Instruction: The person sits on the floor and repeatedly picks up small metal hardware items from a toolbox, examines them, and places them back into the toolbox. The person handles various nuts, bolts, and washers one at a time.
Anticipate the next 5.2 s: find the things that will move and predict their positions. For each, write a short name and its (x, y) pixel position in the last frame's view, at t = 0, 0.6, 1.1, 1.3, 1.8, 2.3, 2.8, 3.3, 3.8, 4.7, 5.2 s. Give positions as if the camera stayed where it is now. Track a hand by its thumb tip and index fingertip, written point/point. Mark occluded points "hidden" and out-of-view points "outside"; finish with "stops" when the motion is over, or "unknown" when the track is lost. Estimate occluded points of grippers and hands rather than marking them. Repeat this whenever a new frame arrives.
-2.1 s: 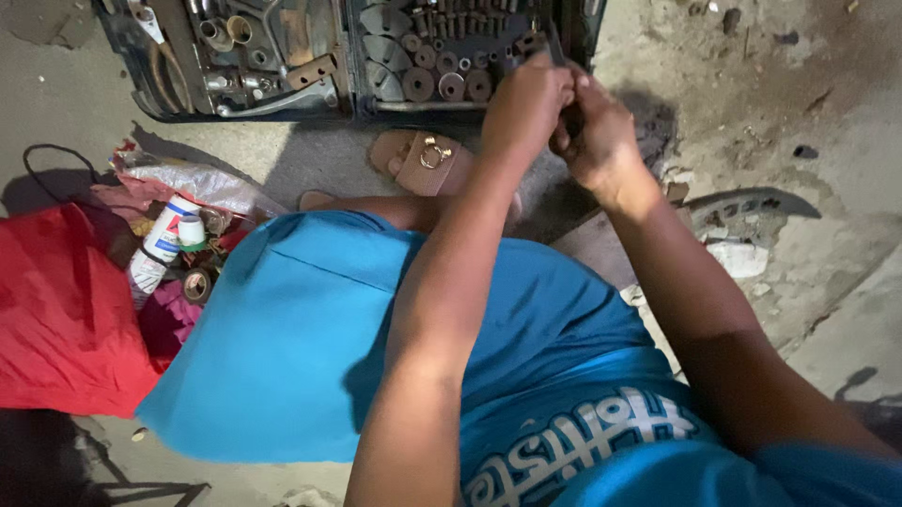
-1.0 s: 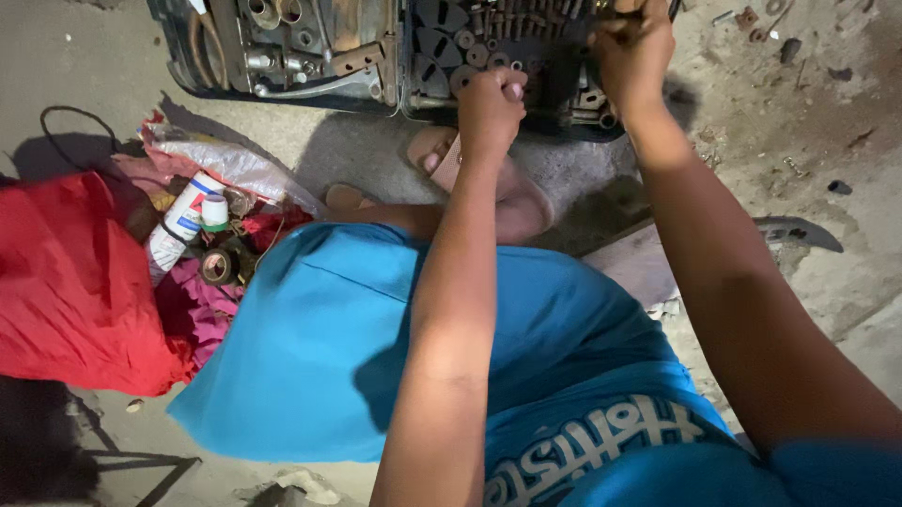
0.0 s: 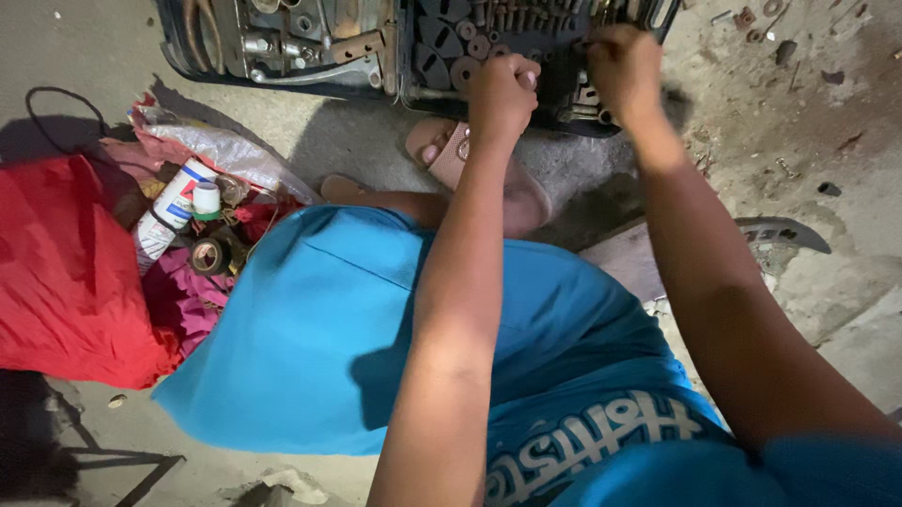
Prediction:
handful of small nuts and bolts: hidden hidden (645, 79) (658, 84) (655, 103) hidden hidden hidden hidden hidden (575, 68)
left hand: (531, 71)/(535, 64) (542, 73)/(548, 67) (625, 56)/(628, 36) (653, 72)/(651, 51) (656, 89)/(651, 73) (585, 115)/(578, 116) (580, 47)/(578, 35) outside outside outside (524, 16)/(537, 22)
right hand: (604, 42)/(591, 39) (603, 36)/(592, 23) (674, 67)/(657, 27) (689, 63)/(673, 33) (688, 74)/(676, 39) (608, 133)/(606, 131) (552, 58)/(531, 66) (400, 23)/(402, 6) (406, 15)/outside (407, 13)/outside (617, 32)/(570, 21)

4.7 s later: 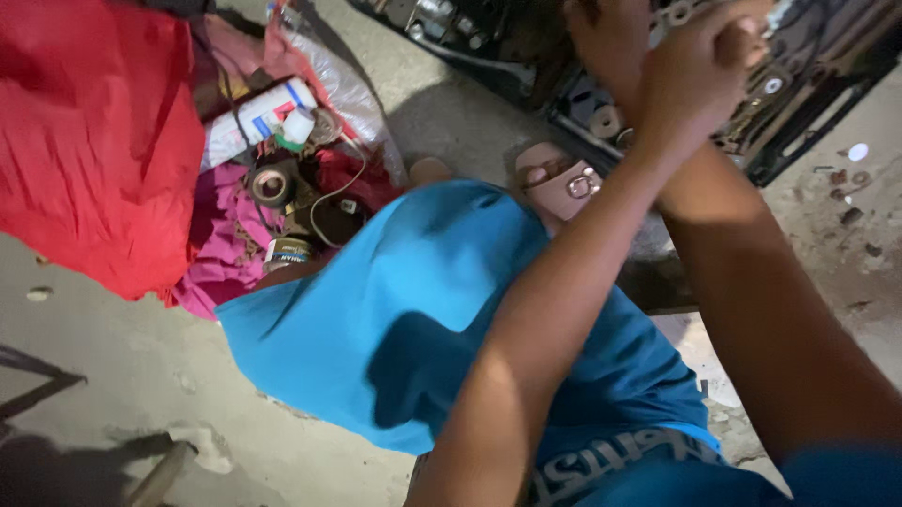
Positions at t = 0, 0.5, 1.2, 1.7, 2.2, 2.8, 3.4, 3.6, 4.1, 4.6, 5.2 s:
handful of small nuts and bolts: hidden (727, 149) (776, 240) hidden hidden hidden hidden hidden hidden hidden hidden
left hand: (747, 24)/(750, 11) (721, 85)/(724, 96) (773, 216)/(787, 214) (666, 191)/(664, 186) (674, 158)/(663, 156) (670, 159)/(660, 155) (668, 159)/(659, 156) (668, 159)/(660, 153) (670, 159)/(659, 159) (705, 170)/(699, 170) (696, 131)/(698, 141)
right hand: (575, 17)/(584, 1) (783, 137)/(749, 108) (793, 242)/(816, 180) (737, 237)/(743, 220) (772, 164)/(770, 150) (759, 150)/(764, 140) (757, 142)/(757, 135) (759, 141)/(757, 135) (766, 131)/(774, 130) (747, 184)/(738, 182) (742, 201)/(739, 205)

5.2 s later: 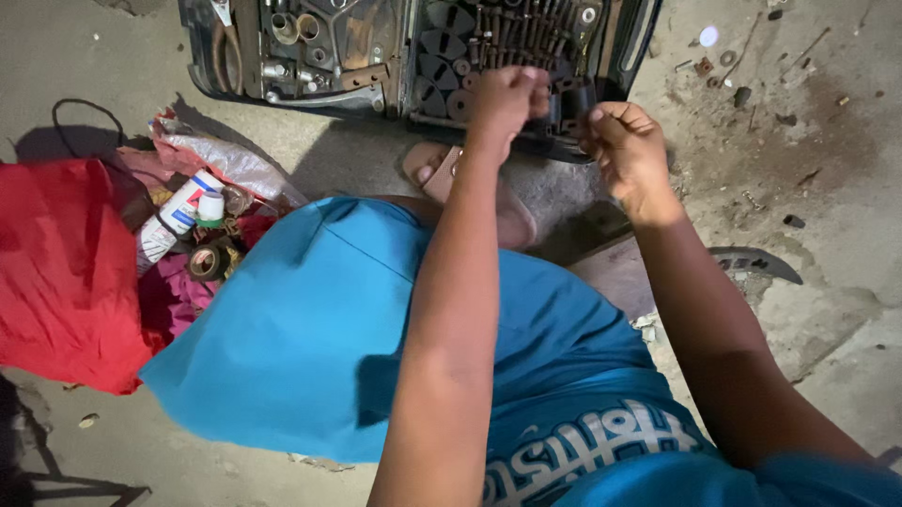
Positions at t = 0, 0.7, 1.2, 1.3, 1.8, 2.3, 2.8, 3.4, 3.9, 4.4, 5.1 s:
left hand: (534, 70)/(546, 78) (503, 51)/(509, 46) (523, 57)/(524, 51) (525, 58)/(527, 52) (526, 54)/(527, 49) (525, 66)/(540, 56) (534, 105)/(546, 94) (517, 139)/(522, 122) (515, 130)/(519, 114) (496, 98)/(496, 84) (497, 89)/(493, 82)
right hand: (599, 112)/(597, 116) (601, 109)/(597, 102) (595, 48)/(596, 42) (591, 49)/(588, 46) (600, 49)/(596, 40) (587, 50)/(585, 45) (548, 118)/(548, 99) (537, 150)/(530, 145) (527, 152)/(524, 138) (525, 93)/(536, 81) (529, 75)/(526, 57)

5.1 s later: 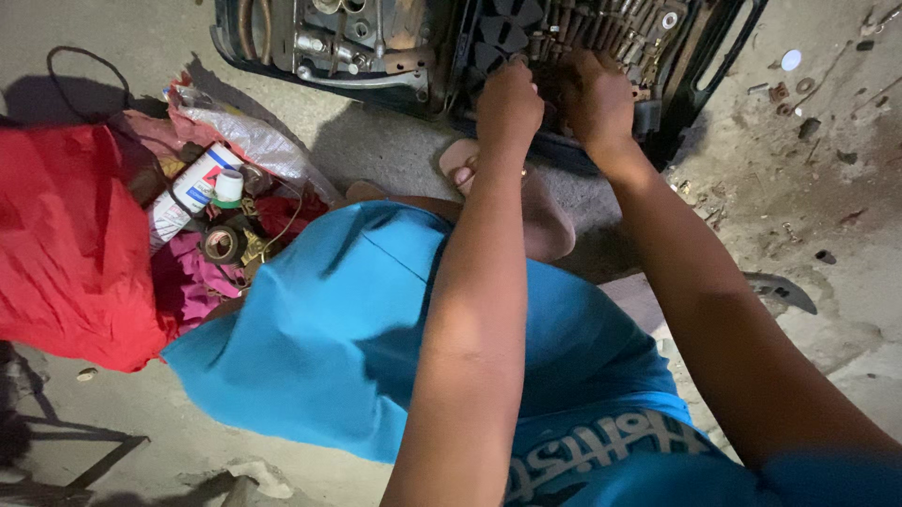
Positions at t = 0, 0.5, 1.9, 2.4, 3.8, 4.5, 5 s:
left hand: (530, 88)/(526, 80) (527, 86)/(526, 85) (540, 73)/(539, 72) (537, 70)/(527, 71) (524, 49)/(514, 33) (528, 49)/(516, 40) (544, 79)/(538, 71)
right hand: (566, 78)/(567, 57) (571, 90)/(565, 60) (576, 89)/(577, 71) (578, 95)/(563, 74) (575, 94)/(567, 65) (568, 89)/(558, 70) (587, 145)/(584, 133)

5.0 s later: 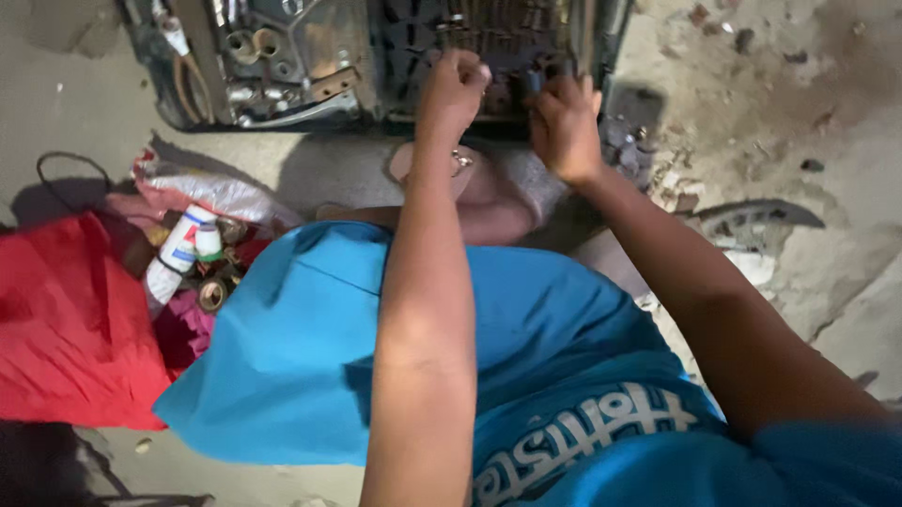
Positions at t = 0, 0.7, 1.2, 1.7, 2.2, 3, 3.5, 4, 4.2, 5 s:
left hand: (480, 66)/(474, 61) (607, 143)/(617, 130) (609, 167)/(605, 149) (598, 157)/(594, 139) (601, 156)/(593, 138) (649, 173)/(665, 150) (598, 160)/(601, 140) stops
right hand: (538, 115)/(531, 105) (612, 186)/(625, 163) (662, 155)/(655, 134) (641, 168)/(648, 166) (632, 164)/(652, 164) (660, 184)/(659, 182) (624, 211)/(617, 197) (649, 208)/(656, 195) (687, 192)/(706, 176) (737, 177)/(766, 165)

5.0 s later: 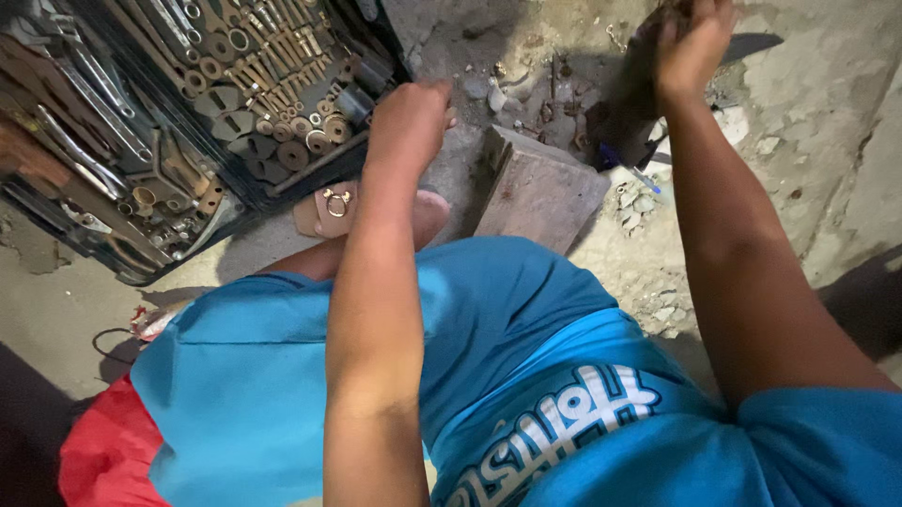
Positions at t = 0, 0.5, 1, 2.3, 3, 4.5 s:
small metal bolt: hidden (672, 10) (449, 74) (378, 56) hidden hidden
left hand: (452, 117)/(438, 103) (447, 119)/(437, 99) (436, 87)/(424, 82) (347, 101)/(347, 103) stops
right hand: (674, 23)/outside (665, 12)/(672, 7) (459, 70)/(461, 58) (387, 54)/(379, 55) (411, 24)/(386, 21) (384, 29)/(363, 11)

